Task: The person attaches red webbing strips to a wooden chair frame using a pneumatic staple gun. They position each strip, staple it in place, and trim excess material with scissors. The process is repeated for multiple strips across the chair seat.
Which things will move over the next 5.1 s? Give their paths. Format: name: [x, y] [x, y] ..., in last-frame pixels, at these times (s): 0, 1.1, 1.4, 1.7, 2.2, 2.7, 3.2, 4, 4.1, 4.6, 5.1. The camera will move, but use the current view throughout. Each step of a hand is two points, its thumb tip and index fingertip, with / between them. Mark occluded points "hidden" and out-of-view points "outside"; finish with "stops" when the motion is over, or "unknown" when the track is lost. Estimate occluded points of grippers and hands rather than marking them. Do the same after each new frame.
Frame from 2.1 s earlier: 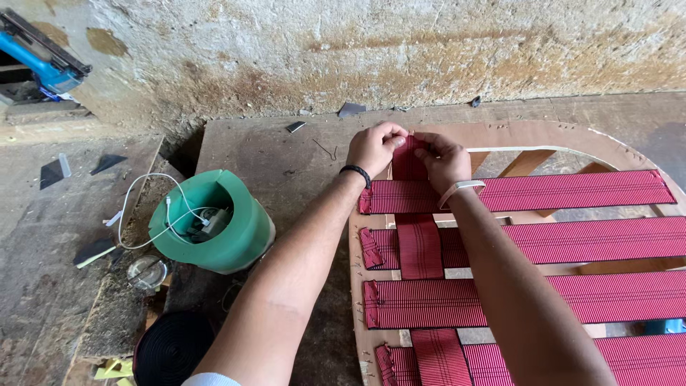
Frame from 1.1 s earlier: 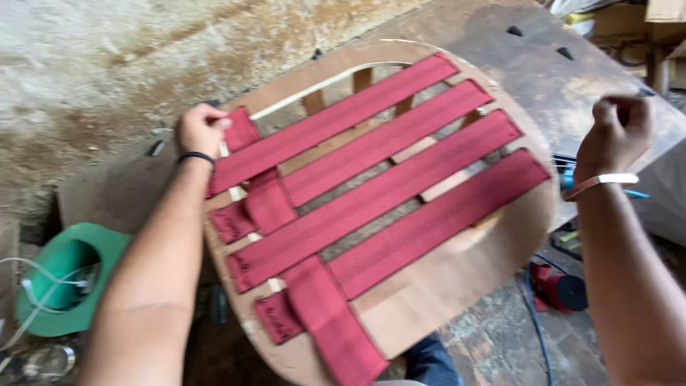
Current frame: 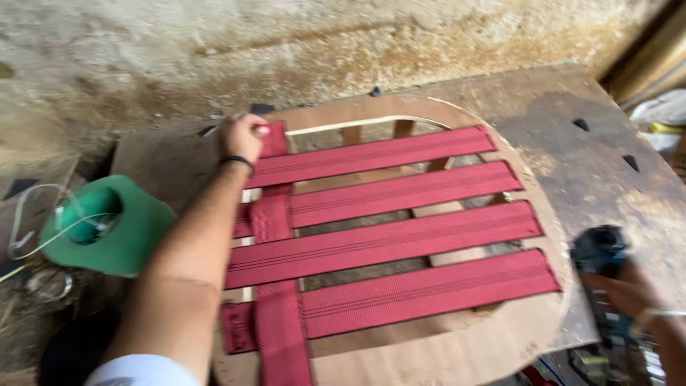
blue pneumatic staple gun: [606, 273] [295, 110] [296, 108] [289, 106] [280, 105] [301, 106] [369, 179] [377, 193] stops
red webbing strip: [273, 231] [324, 208] [326, 207] [327, 207] [328, 213] [328, 213] [328, 213] [298, 276] [303, 274] [322, 265] [335, 256]
left hand: [266, 125]/[265, 123] [265, 116]/[265, 116] [268, 112]/[267, 112] [265, 112]/[269, 111] [237, 113]/[235, 103] [238, 111]/[235, 101] [252, 113]/[256, 107] [248, 343]/[246, 320] [261, 329]/[276, 324] [294, 232]/[324, 250] [310, 245]/[326, 250]
right hand: [575, 269]/[592, 272] [288, 111]/[296, 115] [287, 108]/[294, 113] [278, 106]/[285, 110] [266, 107]/[276, 112] [277, 107]/[293, 114] [336, 231]/[348, 193] [293, 363]/[311, 333] [300, 354]/[310, 329] outside/[301, 375] outside/[302, 377]

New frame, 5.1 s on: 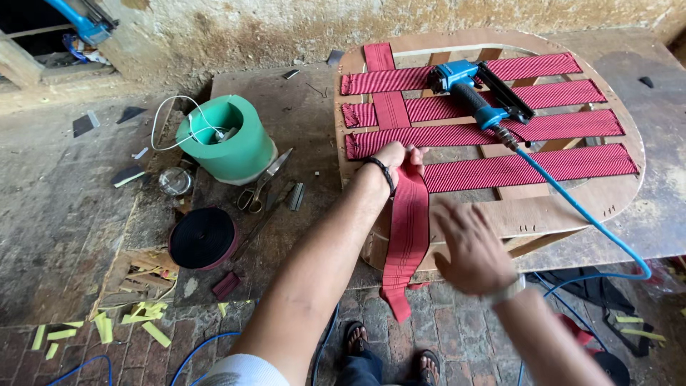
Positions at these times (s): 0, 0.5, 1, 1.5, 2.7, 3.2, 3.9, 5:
blue pneumatic staple gun: [477, 93] [477, 93] [477, 93] [477, 93] [486, 138] [487, 243] [451, 235] [521, 165]
red webbing strip: [405, 182] [390, 160] [397, 169] [388, 157] [400, 154] [405, 156] stops
left hand: [406, 147]/[421, 151] [407, 174]/[418, 186] [428, 256]/[438, 273] [406, 235]/[412, 257] [413, 236]/[413, 250] [415, 239]/[411, 253] [419, 240]/[417, 255] [420, 242]/[429, 250]
right hand: [427, 251]/[427, 204] [419, 226]/[430, 174] [434, 230]/[435, 176] [429, 230]/[422, 176] [481, 151]/[499, 129] [475, 264]/[467, 249] [437, 258]/[444, 258] [533, 200]/[528, 160]

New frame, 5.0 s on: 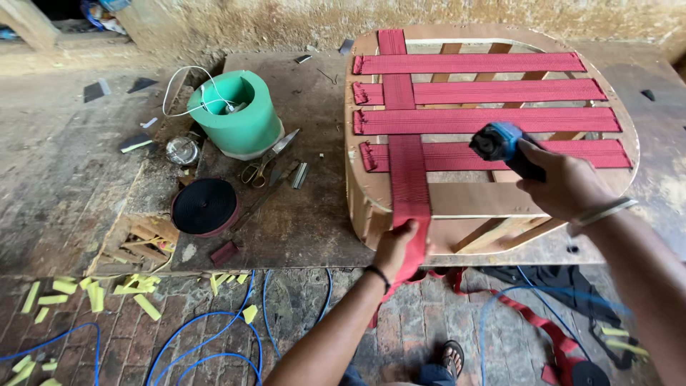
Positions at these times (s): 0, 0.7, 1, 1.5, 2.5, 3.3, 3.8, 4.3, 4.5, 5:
blue pneumatic staple gun: [514, 152] [540, 138] [542, 146] [521, 147] stops
red webbing strip: [405, 139] [398, 134] [398, 134] [398, 134] [372, 138] [385, 147] [382, 139] [385, 121] stops
long loose length of red webbing: hidden hidden hidden hidden hidden hidden hidden [371, 264] [330, 271] [252, 289]
large dark-bladed scissors: hidden [643, 159] [643, 159] [584, 171] [596, 151] [459, 226] [446, 223] [436, 228] [416, 248] [296, 239]
left hand: [412, 222]/[421, 231] [470, 194]/[458, 172] [561, 182]/[539, 153] [541, 184]/[525, 152] [372, 220]/[366, 229] [381, 240]/[384, 237] [377, 246]/[379, 246] [364, 259]/[365, 257] [318, 265]/[321, 262] [239, 278]/[248, 279]
right hand: [523, 184]/[521, 146] [530, 170]/[536, 134] [578, 171]/[578, 146] [576, 186]/[577, 176] [636, 184]/[621, 197] [482, 208]/[507, 231] [470, 219]/[491, 229] [461, 239]/[481, 236] [444, 269]/[463, 271] [296, 256]/[311, 255]

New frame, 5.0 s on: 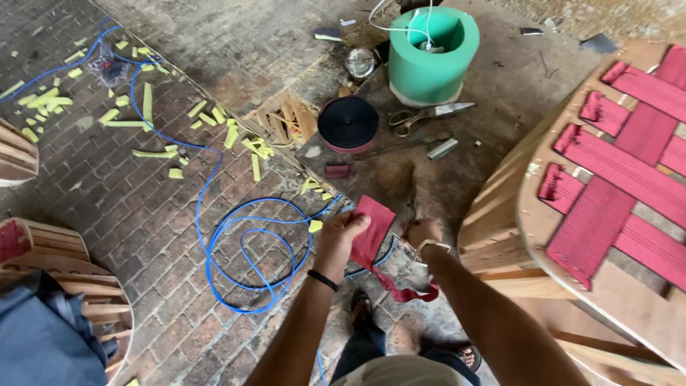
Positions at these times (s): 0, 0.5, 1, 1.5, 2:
long loose length of red webbing: [370, 234] [417, 234] [516, 315] [599, 377] [637, 336]
large dark-bladed scissors: [413, 209] [419, 161] stops
left hand: [366, 217]/[371, 222] [424, 202]/[426, 208] [551, 271]/[554, 273] [634, 338]/[628, 330] [679, 236]/[679, 231]
right hand: [401, 222]/[413, 231] [413, 279]/[397, 269] [474, 373]/[469, 363] outside/[640, 369] [672, 336]/[671, 311]

